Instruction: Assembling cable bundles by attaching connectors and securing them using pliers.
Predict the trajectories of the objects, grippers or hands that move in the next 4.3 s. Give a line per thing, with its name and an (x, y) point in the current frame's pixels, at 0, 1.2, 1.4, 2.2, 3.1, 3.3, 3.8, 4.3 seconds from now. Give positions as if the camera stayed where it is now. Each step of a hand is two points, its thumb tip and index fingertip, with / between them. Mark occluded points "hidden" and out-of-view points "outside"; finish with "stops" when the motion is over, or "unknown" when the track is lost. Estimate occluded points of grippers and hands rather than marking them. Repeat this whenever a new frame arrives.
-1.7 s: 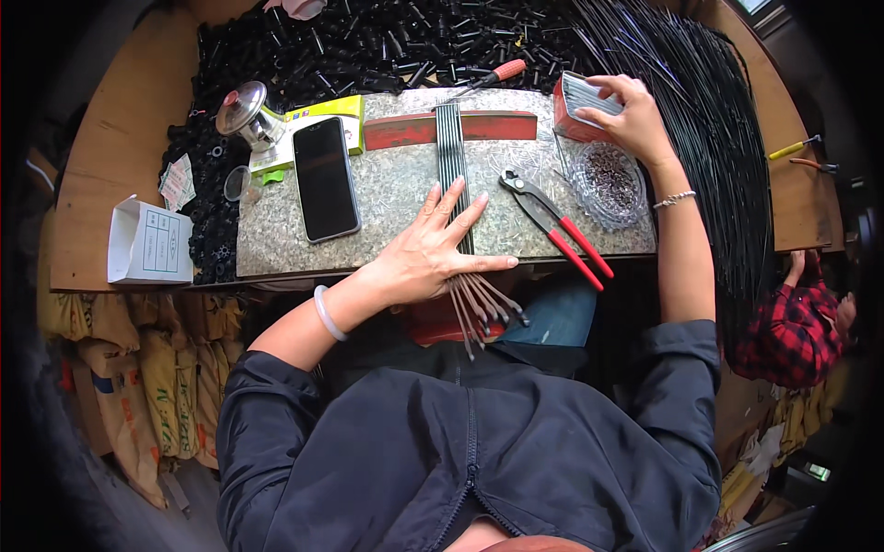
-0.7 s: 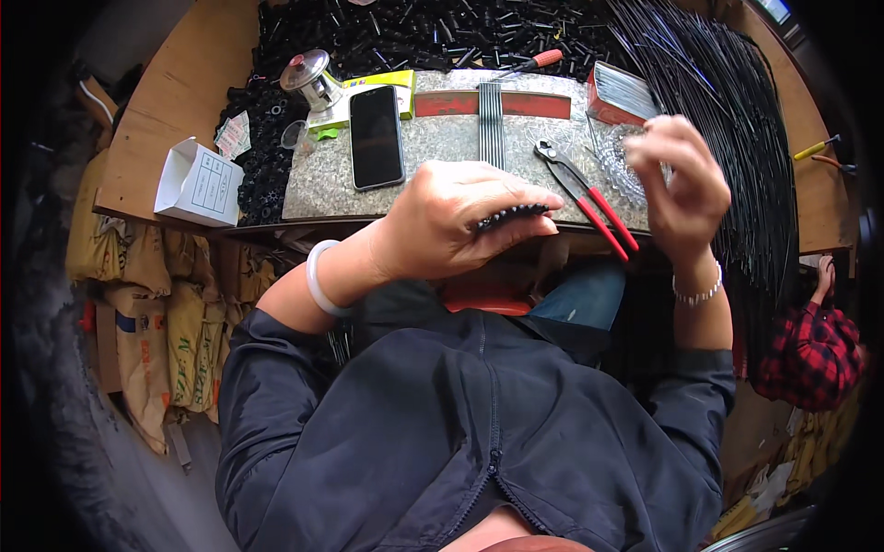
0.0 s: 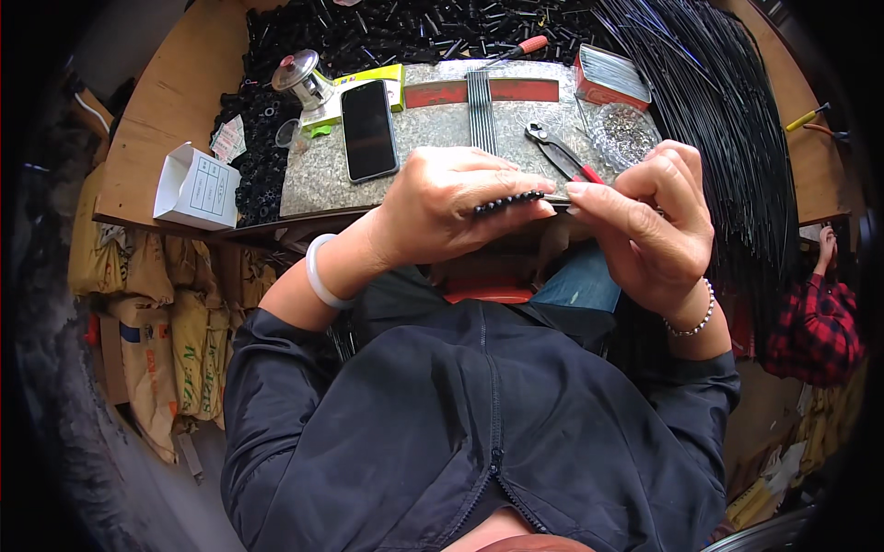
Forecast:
bundle of thin black rods: (483, 141) (481, 141) (481, 141) (524, 212) (525, 263) (524, 281) (544, 282) (516, 329)
thin silver wire: (557, 197) (543, 214) (535, 215) (654, 239) hidden hidden hidden (547, 218)
thin silver wire: (478, 70) (473, 75) (473, 75) (476, 72) hidden hidden hidden (553, 211)
left hand: (528, 213)/(538, 188) (528, 235)/(530, 201) (534, 240)/(545, 201) (498, 191)/(513, 130) (499, 280)/(498, 246) (610, 326)/(609, 214) (541, 276)/(606, 179) (435, 51)/(420, 47)
right hand: (589, 204)/(579, 187) (559, 220)/(554, 196) (552, 232)/(549, 204) (520, 204)/(541, 215) (481, 239)/(481, 228) (486, 254)/(481, 255) (533, 237)/(504, 227) (534, 233)/(504, 247)

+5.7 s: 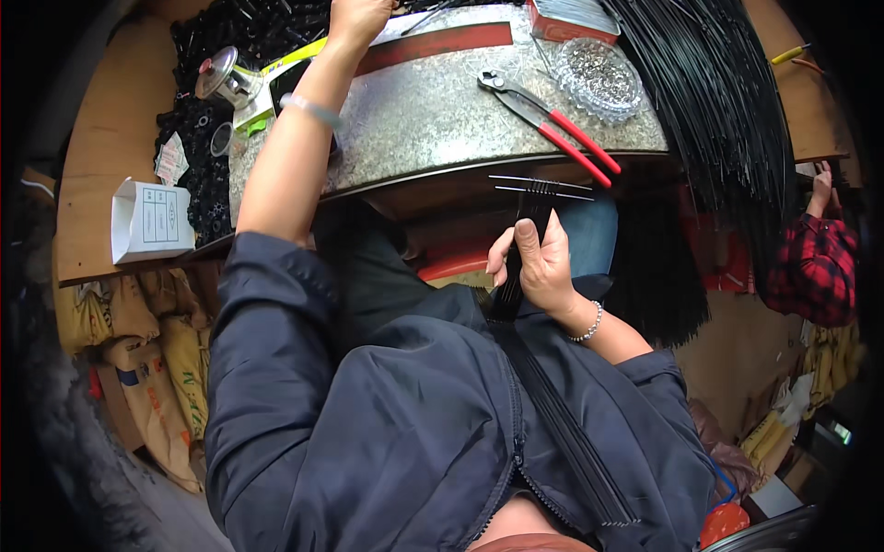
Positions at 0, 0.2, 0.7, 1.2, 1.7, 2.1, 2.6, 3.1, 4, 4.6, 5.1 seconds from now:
bundle of thin black rods: (504, 328) (499, 338) (490, 349) (492, 350) (494, 350) (493, 349) stops
slim black plastic connector: hidden (409, 115) (448, 180) (456, 181) (460, 187) (459, 185) (465, 188) (468, 186) (460, 179) hidden hidden
large stepped black plastic connector: hidden (392, 125) (402, 186) (409, 185) (395, 198) (391, 214) (405, 207) (410, 201) (404, 188) (460, 146) (457, 147)
thin silver wire: (543, 192) (519, 198) (499, 206) (496, 204) (494, 200) (497, 199) (502, 199) (490, 193) (487, 188) (495, 189) (495, 189)
thin silver wire: (540, 181) (514, 186) (489, 194) (493, 193) (488, 189) (492, 188) (496, 190) (486, 188) stops
left hand: outside (425, 115)/(444, 119) (441, 179)/(467, 167) (451, 181)/(469, 181) (440, 191)/(465, 174) (449, 212)/(461, 173) (465, 213)/(472, 181) (463, 215)/(464, 202) (448, 200)/(458, 184) (457, 137)/(483, 136) (461, 147)/(474, 134)
right hand: (517, 220)/(502, 219) (501, 229)/(490, 228) (484, 238)/(467, 239) (483, 239)/(462, 232) (479, 236)/(458, 229) (477, 234)/(454, 210) (490, 230)/(461, 235) (497, 220)/(455, 241) (488, 214)/(461, 272) (495, 212)/(468, 263) unknown

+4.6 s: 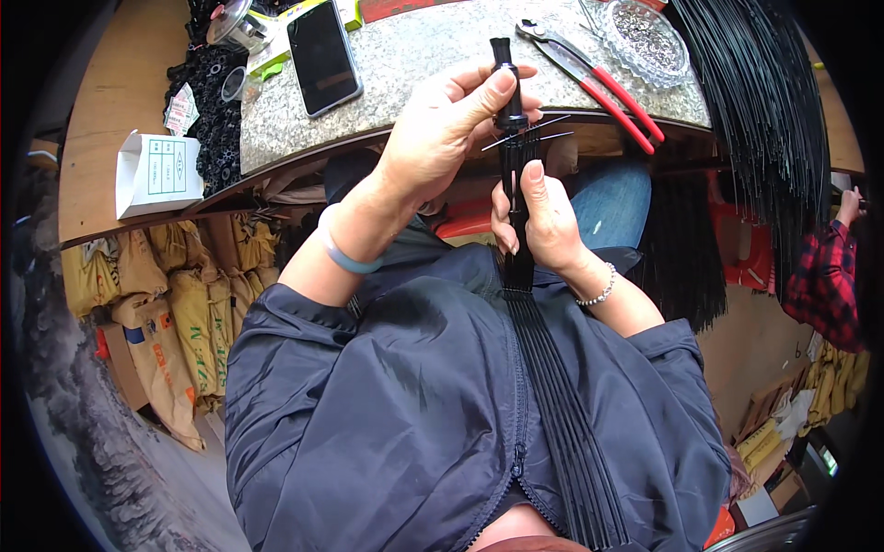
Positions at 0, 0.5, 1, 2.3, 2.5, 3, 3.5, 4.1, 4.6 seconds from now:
bundle of thin black rods: (522, 304) (522, 303) (522, 302) (521, 299) (521, 293) (514, 218) (516, 106) (481, 141) (487, 144)
large stepped black plastic connector: (507, 86) (503, 87) (502, 83) (521, 98) (525, 93) (524, 61) (515, 49) (504, 34) (486, 30)
left hand: (505, 73)/(531, 80) (509, 85)/(521, 77) (503, 103)/(523, 106) (517, 159)/(536, 120) (521, 151)/(538, 112) (475, 104)/(523, 99) (456, 56)/(510, 48) (496, 85)/(493, 55) (487, 80)/(479, 50)

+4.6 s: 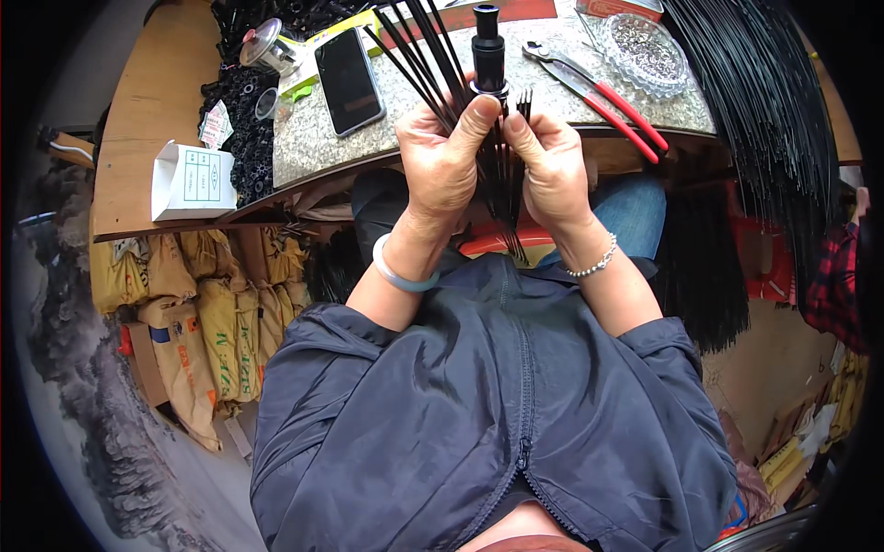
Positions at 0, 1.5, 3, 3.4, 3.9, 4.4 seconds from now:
bundle of thin black rods: (495, 159) (496, 164) (488, 154) (461, 129) (456, 140) (449, 138)
large stepped black plastic connector: (488, 55) (477, 58) (475, 63) (412, 48) (443, 74) (434, 76)
left hand: (490, 100)/(482, 74) (491, 104)/(479, 76) (459, 107)/(491, 78) (504, 112)/(521, 80) (513, 111)/(510, 72) (492, 103)/(505, 72)
right hand: (508, 116)/(497, 125) (500, 127)/(499, 110) (500, 122)/(487, 118) (452, 191)/(463, 160) (478, 143)/(504, 104) (522, 121)/(526, 127)

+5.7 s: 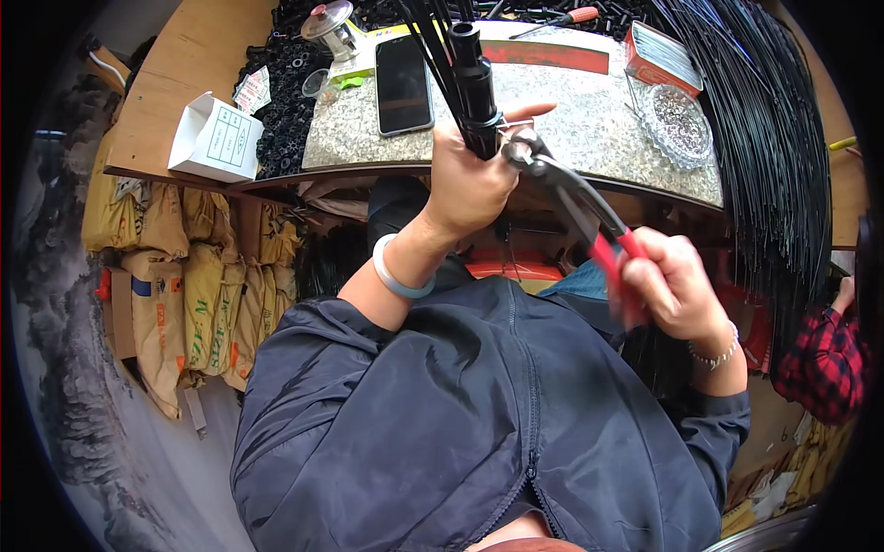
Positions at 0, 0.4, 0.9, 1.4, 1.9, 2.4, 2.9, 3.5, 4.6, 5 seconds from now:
bundle of thin black rods: (479, 145) (490, 160) (489, 161) (498, 168) (479, 135) (493, 158) (490, 149) (481, 142) (490, 164) (498, 164)
red-handled pliers: (583, 214) (583, 243) (576, 224) (596, 221) (616, 207) (590, 226) (565, 224) (641, 118) (582, 244) (589, 250)
large stepped black plastic connector: (474, 83) (491, 103) (490, 100) (507, 117) (468, 68) (504, 101) (484, 88) (473, 82) (496, 102) (507, 105)
left hand: (528, 124)/(541, 108) (540, 144)/(561, 123) (538, 147)/(558, 127) (544, 160)/(574, 139) (540, 113)/(546, 88) (543, 133)/(553, 148) (543, 113)/(559, 128) (540, 119)/(555, 119) (549, 136)/(563, 113) (558, 145)/(570, 120)
right hand: (615, 291)/(621, 277) (603, 330)/(588, 277) (586, 286)/(588, 207) (624, 258)/(631, 281) (628, 255)/(621, 259) (614, 272)/(604, 275) (557, 276)/(565, 277) (594, 195)/(607, 176) (610, 297)/(605, 246) (605, 340)/(582, 298)

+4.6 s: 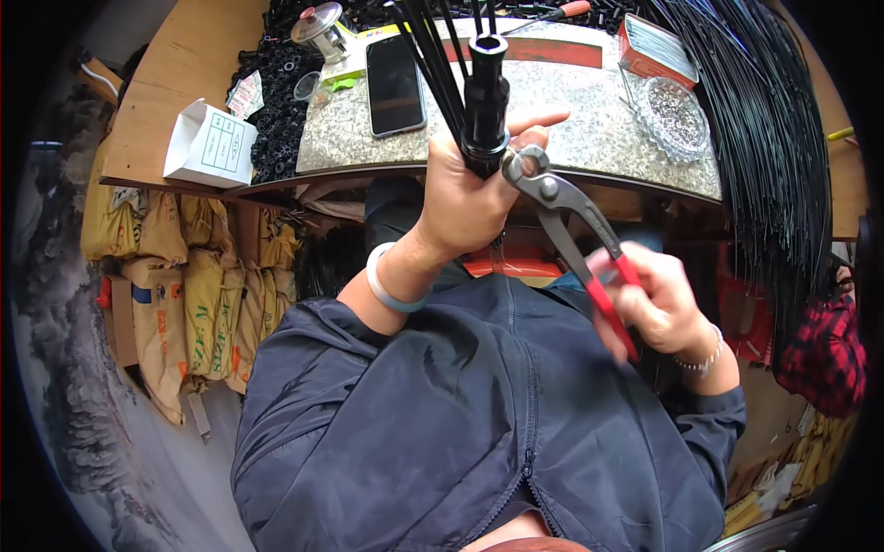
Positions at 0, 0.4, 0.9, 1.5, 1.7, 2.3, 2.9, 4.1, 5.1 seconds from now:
bundle of thin black rods: (481, 163) (490, 163) (488, 162) (486, 152) (492, 155) (518, 166) (498, 175) (490, 175) (462, 149)
red-handled pliers: (576, 241) (583, 247) (581, 220) (673, 109) (672, 107) (612, 250) (588, 254) (544, 288) (588, 171)
large stepped black plastic connector: (485, 99) (496, 102) (498, 105) (489, 98) (497, 100) (532, 111) (501, 118) (483, 117) (442, 89)
right hand: (607, 294)/(600, 243) (602, 337)/(578, 296) (608, 253)/(578, 241) (683, 125)/(697, 122) (683, 124)/(695, 119) (585, 165)/(601, 158) (561, 166)/(570, 148) (523, 177)/(536, 165) (594, 231)/(591, 234)

